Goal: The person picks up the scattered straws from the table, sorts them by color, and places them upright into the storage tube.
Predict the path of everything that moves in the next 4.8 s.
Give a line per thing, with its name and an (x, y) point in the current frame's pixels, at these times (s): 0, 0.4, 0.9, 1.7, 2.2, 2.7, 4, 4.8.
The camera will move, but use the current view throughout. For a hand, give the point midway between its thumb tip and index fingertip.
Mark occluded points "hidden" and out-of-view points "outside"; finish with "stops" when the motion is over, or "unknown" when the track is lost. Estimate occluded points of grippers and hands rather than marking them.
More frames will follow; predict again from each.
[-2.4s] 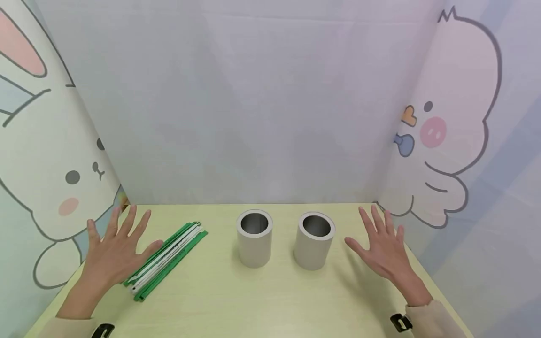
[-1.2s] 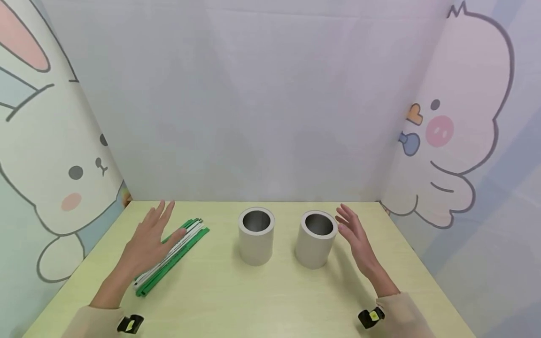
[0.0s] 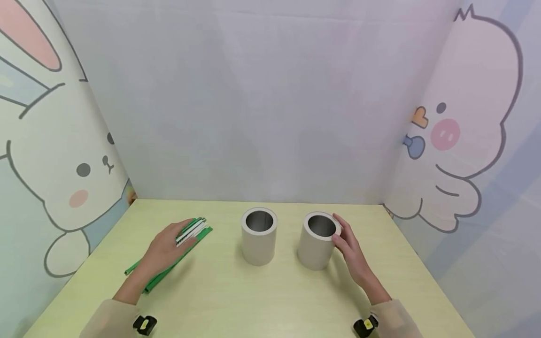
green wrapped straw: (177, 259) (177, 259) (178, 259) (180, 259) (187, 249) (199, 233) (265, 194) (303, 183)
left hand: (191, 231) (190, 244) (187, 252) (185, 254) (191, 243) (199, 225) (264, 191) (303, 179)

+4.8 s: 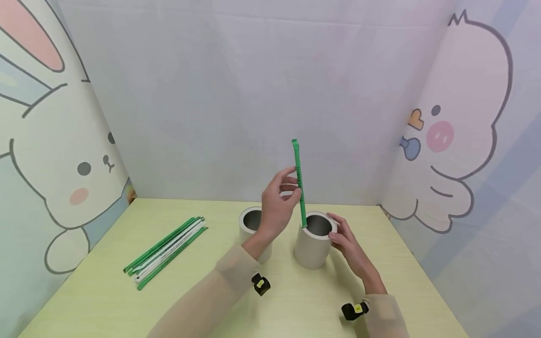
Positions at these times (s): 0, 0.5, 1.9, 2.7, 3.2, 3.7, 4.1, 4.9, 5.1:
green wrapped straw: (299, 183) (308, 188) (319, 221) stops
green wrapped straw: (173, 258) (173, 258) (173, 258) (173, 258) (173, 258) (173, 258) (174, 259) (179, 257) (191, 244)
left hand: (299, 179) (307, 183) (304, 199) (218, 201) (192, 230) (179, 250) (180, 252) (185, 247) (193, 235)

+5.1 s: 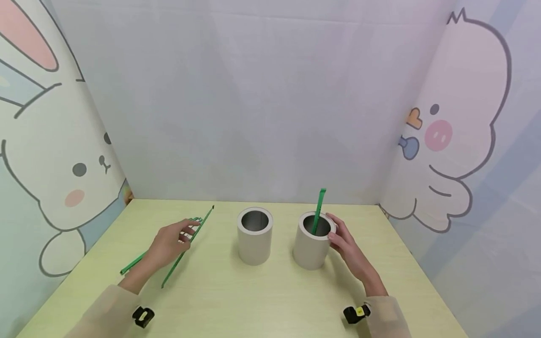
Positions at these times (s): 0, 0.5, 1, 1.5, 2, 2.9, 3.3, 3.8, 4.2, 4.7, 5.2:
green wrapped straw: (188, 246) (221, 227) (263, 199) (290, 183) (301, 193) (314, 221) stops
left hand: (191, 237) (220, 218) (261, 192) (288, 175) (299, 184) (284, 194) (228, 197) (183, 226) (172, 240) (169, 242) (169, 244)

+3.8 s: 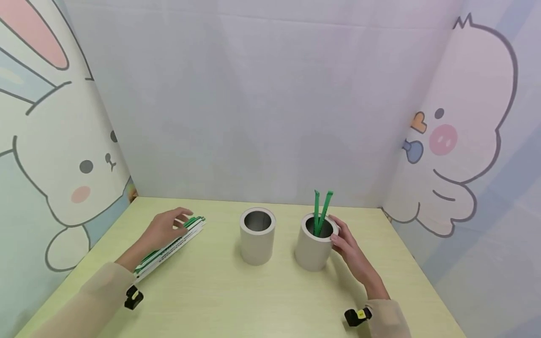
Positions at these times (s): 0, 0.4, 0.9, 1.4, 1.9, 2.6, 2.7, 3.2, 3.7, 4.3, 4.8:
green wrapped straw: (167, 246) (167, 246) (167, 245) (169, 246) (172, 248) (177, 238) (179, 237) (194, 215) (219, 183) (274, 170) (304, 178)
left hand: (186, 224) (175, 238) (172, 240) (172, 243) (174, 243) (179, 233) (181, 232) (191, 211) (216, 183) (274, 170) (304, 177)

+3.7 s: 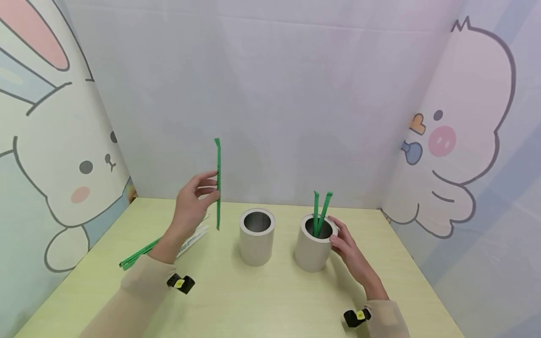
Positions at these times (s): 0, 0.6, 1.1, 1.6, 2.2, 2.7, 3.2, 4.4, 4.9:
green wrapped straw: (219, 184) (274, 171) (304, 179) (310, 197) (309, 216) (310, 224) stops
left hand: (216, 183) (274, 171) (304, 178) (311, 194) (303, 203) (277, 192) (200, 206) (165, 239) (165, 240)

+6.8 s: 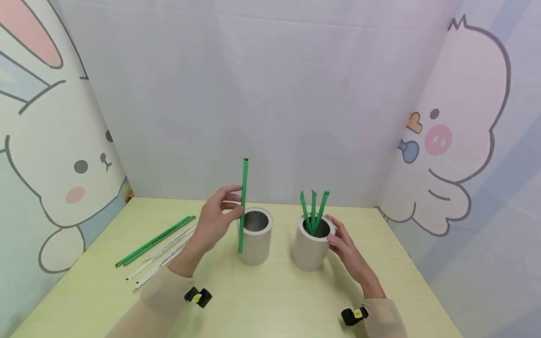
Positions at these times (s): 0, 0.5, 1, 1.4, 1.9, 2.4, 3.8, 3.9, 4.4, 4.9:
green wrapped straw: (243, 206) (277, 190) (298, 184) (300, 197) (305, 214) (307, 223) stops
left hand: (242, 199) (275, 185) (296, 177) (298, 190) (300, 203) (284, 191) (172, 228) (168, 230) (162, 237) (164, 238)

